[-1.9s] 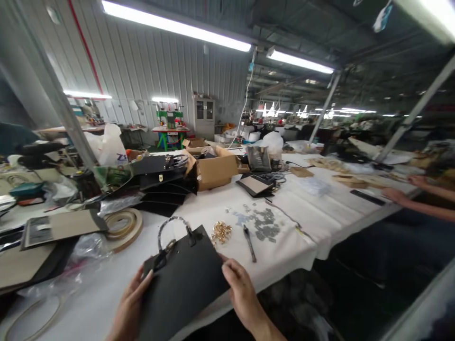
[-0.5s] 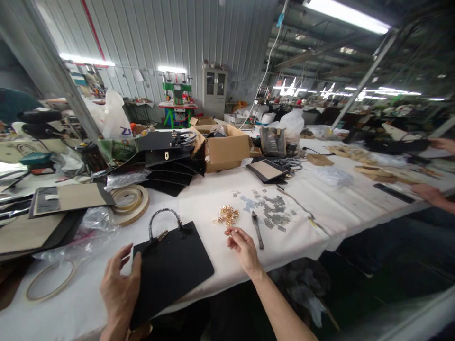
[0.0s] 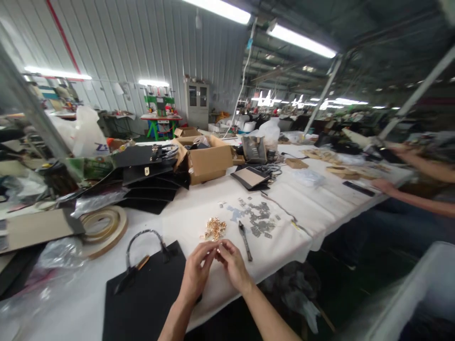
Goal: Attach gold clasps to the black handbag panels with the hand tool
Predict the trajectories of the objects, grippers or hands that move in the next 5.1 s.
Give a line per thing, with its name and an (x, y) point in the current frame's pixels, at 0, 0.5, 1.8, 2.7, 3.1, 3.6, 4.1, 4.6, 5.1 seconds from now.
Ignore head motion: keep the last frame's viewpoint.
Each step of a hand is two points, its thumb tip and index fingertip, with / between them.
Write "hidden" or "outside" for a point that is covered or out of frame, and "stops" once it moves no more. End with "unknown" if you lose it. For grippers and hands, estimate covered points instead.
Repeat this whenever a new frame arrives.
black handbag panel with handle: (144, 298) (144, 298) (144, 298) (144, 298) (144, 298) (144, 298) (144, 298) (144, 298) (158, 298)
small gold clasp: (217, 245) (209, 248) (210, 249) (213, 251) (211, 251) (208, 254) (207, 256) (212, 251) (207, 260)
left hand: (216, 256)/(215, 249) (210, 254)/(207, 251) (208, 256)/(210, 251) (209, 256)/(213, 248) (207, 255)/(210, 252) (206, 255)/(209, 254) (207, 255)/(210, 255) (199, 259)/(200, 250) (144, 283)/(127, 274)
right hand: (219, 246)/(216, 249) (213, 247)/(210, 252) (211, 252)/(212, 252) (215, 251)/(212, 248) (214, 252)/(212, 250) (212, 257)/(210, 250) (210, 260)/(210, 255) (211, 256)/(213, 248) (207, 263)/(209, 257)

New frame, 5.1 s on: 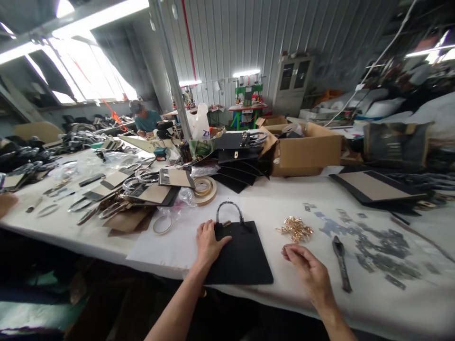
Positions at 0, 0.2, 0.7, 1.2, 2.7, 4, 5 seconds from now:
black handbag panel with handle: (237, 252) (243, 257) (244, 270) (244, 268) (243, 274) (241, 272) (242, 282)
small gold clasp: (286, 250) (282, 249) (268, 245) (262, 246) (250, 247) (250, 244) (244, 249)
left hand: (226, 236)/(216, 224) (231, 239)/(222, 231) (224, 230)/(219, 234) (228, 229)/(231, 227) (227, 236)/(230, 236) (227, 236)/(229, 239) (229, 240)/(232, 237)
right hand: (287, 252)/(287, 249) (284, 251)/(284, 244) (266, 246)/(265, 243) (264, 252)/(263, 248) (250, 249)/(248, 245) (250, 247)/(248, 244) (247, 249)/(246, 253)

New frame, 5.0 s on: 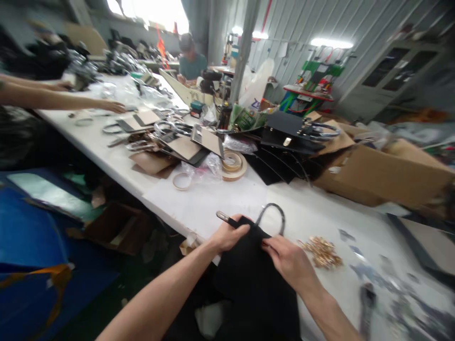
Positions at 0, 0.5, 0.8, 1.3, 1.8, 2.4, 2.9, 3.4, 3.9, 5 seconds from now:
black handbag panel with handle: (255, 275) (258, 244) (259, 228) (260, 269) (259, 266) (259, 263) (276, 271) outside (287, 290) (272, 267)
small gold clasp: (264, 244) (266, 243) (267, 242) (268, 241) (268, 241) (273, 237) (289, 241) hidden hidden hidden

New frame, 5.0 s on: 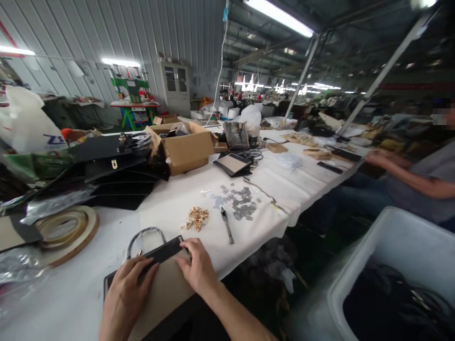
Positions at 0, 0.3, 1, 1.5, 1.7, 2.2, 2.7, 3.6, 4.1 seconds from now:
black handbag panel with handle: (162, 292) (162, 290) (160, 298) (159, 296) (158, 296) (157, 300) (157, 300) (162, 289) (165, 287)
small grey metal backing plate: hidden hidden (244, 217) (199, 238) (145, 265) (136, 271) (138, 274) (146, 266) (150, 266)
left hand: (154, 268)/(151, 261) (154, 267)/(152, 261) (152, 269)/(152, 262) (159, 274)/(146, 263) (159, 272)/(145, 263) (155, 270)/(139, 268) (152, 273)/(137, 269) (145, 272)/(145, 268) (151, 271)/(151, 266)
right hand: (178, 260)/(178, 246) (177, 262)/(176, 249) (245, 219)/(246, 218) (198, 242)/(202, 236) (144, 268)/(147, 268) (142, 269)/(142, 273) (144, 269)/(142, 273) (199, 233)/(199, 225) (225, 228)/(228, 221)

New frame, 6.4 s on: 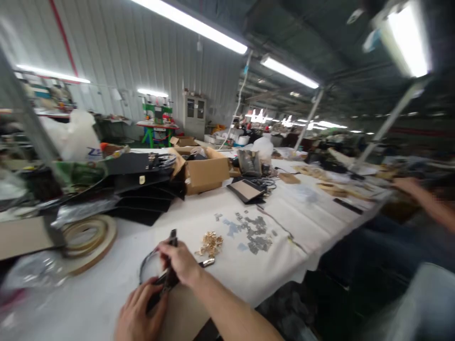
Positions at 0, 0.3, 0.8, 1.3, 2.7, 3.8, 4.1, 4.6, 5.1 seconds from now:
black handbag panel with handle: hidden (178, 326) (178, 329) (175, 327) (171, 333) (170, 334) (169, 336) (174, 332) (175, 333)
dark metal hand tool: (171, 254) (179, 255) (168, 259) (169, 265) (173, 269) (172, 271) (171, 271) (183, 266) (227, 282)
right hand: (158, 245)/(158, 252) (169, 238)/(171, 250) (154, 248)/(164, 259) (153, 258)/(165, 268) (161, 263)/(172, 275) unknown

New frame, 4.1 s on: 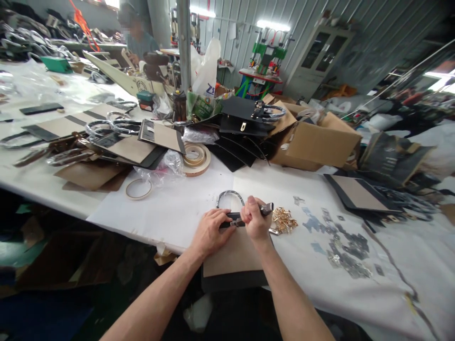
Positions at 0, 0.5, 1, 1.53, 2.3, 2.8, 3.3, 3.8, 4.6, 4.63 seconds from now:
black handbag panel with handle: (235, 250) (238, 251) (238, 252) (243, 259) (242, 264) (239, 265) (235, 263) stops
small grey metal backing plate: (234, 223) (234, 223) (235, 223) (237, 232) (237, 234) (237, 234) (235, 233) stops
dark metal hand tool: (255, 213) (267, 217) (304, 262) (289, 283) (325, 283) (267, 226) (263, 223) (259, 221) (250, 216) (250, 215)
left hand: (233, 229)/(232, 223) (233, 228)/(233, 223) (234, 227)/(233, 221) (234, 237)/(232, 229) (236, 243)/(236, 232) (241, 241)/(238, 230) (243, 243)/(242, 224) (237, 240)/(239, 226) (234, 239)/(232, 230) (234, 239)/(232, 230)
right hand: (250, 198)/(252, 215) (260, 201)/(262, 219) (285, 248)/(283, 251) (275, 275)/(276, 278) (321, 259)/(324, 280) (263, 208)/(267, 225) unknown

